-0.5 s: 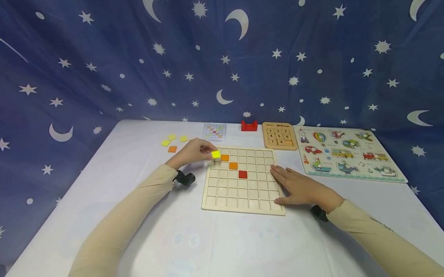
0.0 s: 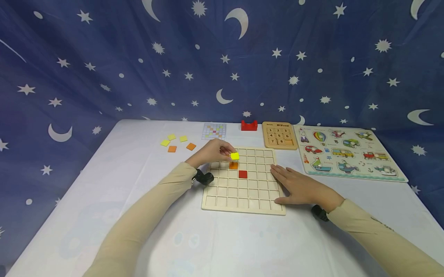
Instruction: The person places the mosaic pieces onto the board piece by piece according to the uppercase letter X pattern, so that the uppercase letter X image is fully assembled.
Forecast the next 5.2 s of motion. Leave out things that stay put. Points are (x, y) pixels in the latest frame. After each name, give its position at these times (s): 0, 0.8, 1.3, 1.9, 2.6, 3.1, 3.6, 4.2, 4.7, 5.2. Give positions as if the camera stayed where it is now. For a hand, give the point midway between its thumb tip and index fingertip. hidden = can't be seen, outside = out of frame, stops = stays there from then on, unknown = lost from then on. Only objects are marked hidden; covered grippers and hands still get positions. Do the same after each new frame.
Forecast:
yellow square mosaic tile: (234, 155) (249, 163) (252, 166) stops
left hand: (233, 157) (248, 165) (251, 167) (252, 168) (236, 157) (196, 139) (171, 137) (164, 143) stops

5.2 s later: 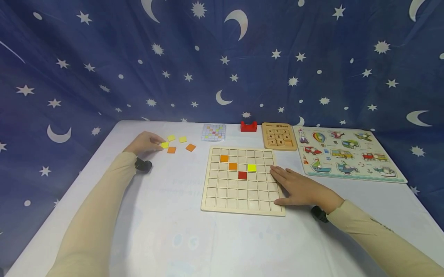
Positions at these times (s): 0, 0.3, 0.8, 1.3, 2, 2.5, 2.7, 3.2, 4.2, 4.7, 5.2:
yellow square mosaic tile: (164, 145) (164, 144) (169, 140) (191, 139) (223, 143) (237, 145) (242, 147) (253, 151) (260, 159) stops
left hand: (163, 145) (162, 145) (168, 141) (190, 141) (221, 145) (235, 147) (240, 148) (251, 153) (257, 161) stops

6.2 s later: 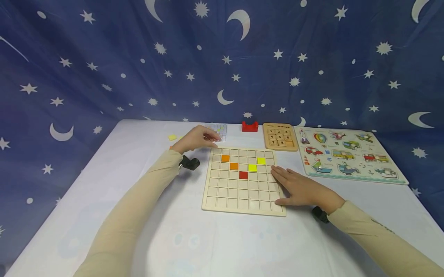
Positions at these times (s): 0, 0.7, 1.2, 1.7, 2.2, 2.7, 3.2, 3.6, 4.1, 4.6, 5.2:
orange square mosaic tile: (192, 147) (192, 147) (192, 147) (192, 149) (191, 150) (192, 150) (204, 149) (224, 157) (241, 170) (249, 178) (253, 183)
left hand: (217, 144) (191, 143) (191, 146) (190, 150) (188, 151) (190, 151) (202, 152) (221, 159) (239, 172) (246, 180) (250, 184)

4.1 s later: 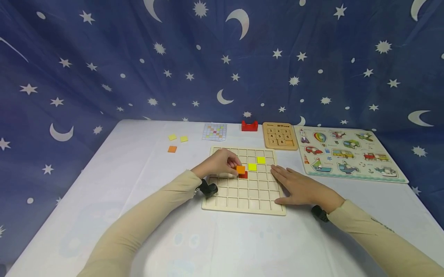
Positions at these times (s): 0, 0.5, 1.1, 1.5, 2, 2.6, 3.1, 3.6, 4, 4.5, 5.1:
orange square mosaic tile: (241, 169) (249, 178) (252, 182) stops
left hand: (238, 171) (246, 180) (250, 184) (251, 186) (250, 184) (230, 168) (197, 154) (174, 149) (170, 149) stops

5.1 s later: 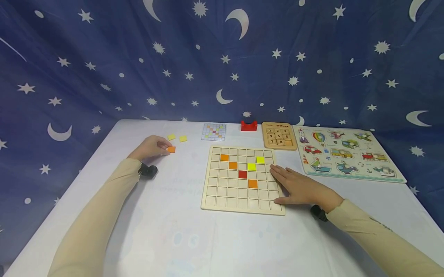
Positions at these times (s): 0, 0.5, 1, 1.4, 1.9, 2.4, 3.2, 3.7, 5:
orange square mosaic tile: (171, 149) (172, 149) (183, 149) (208, 156) (231, 164) (248, 176) (262, 189) (263, 193) (264, 194)
left hand: (170, 150) (169, 150) (180, 151) (206, 157) (229, 166) (246, 177) (259, 191) (261, 194) (250, 184)

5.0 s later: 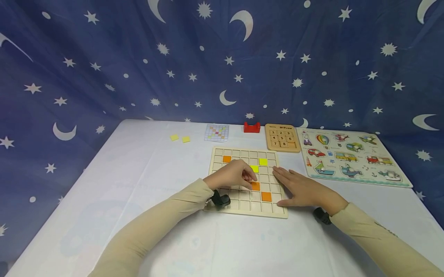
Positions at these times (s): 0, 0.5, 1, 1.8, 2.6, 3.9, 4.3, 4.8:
yellow square mosaic tile: (186, 139) (186, 139) (186, 139) (186, 139) (188, 140) (202, 145) (214, 154) (224, 166)
left hand: (253, 186) (228, 167) (196, 144) (185, 138) (187, 141) (200, 145) (212, 155) (224, 167)

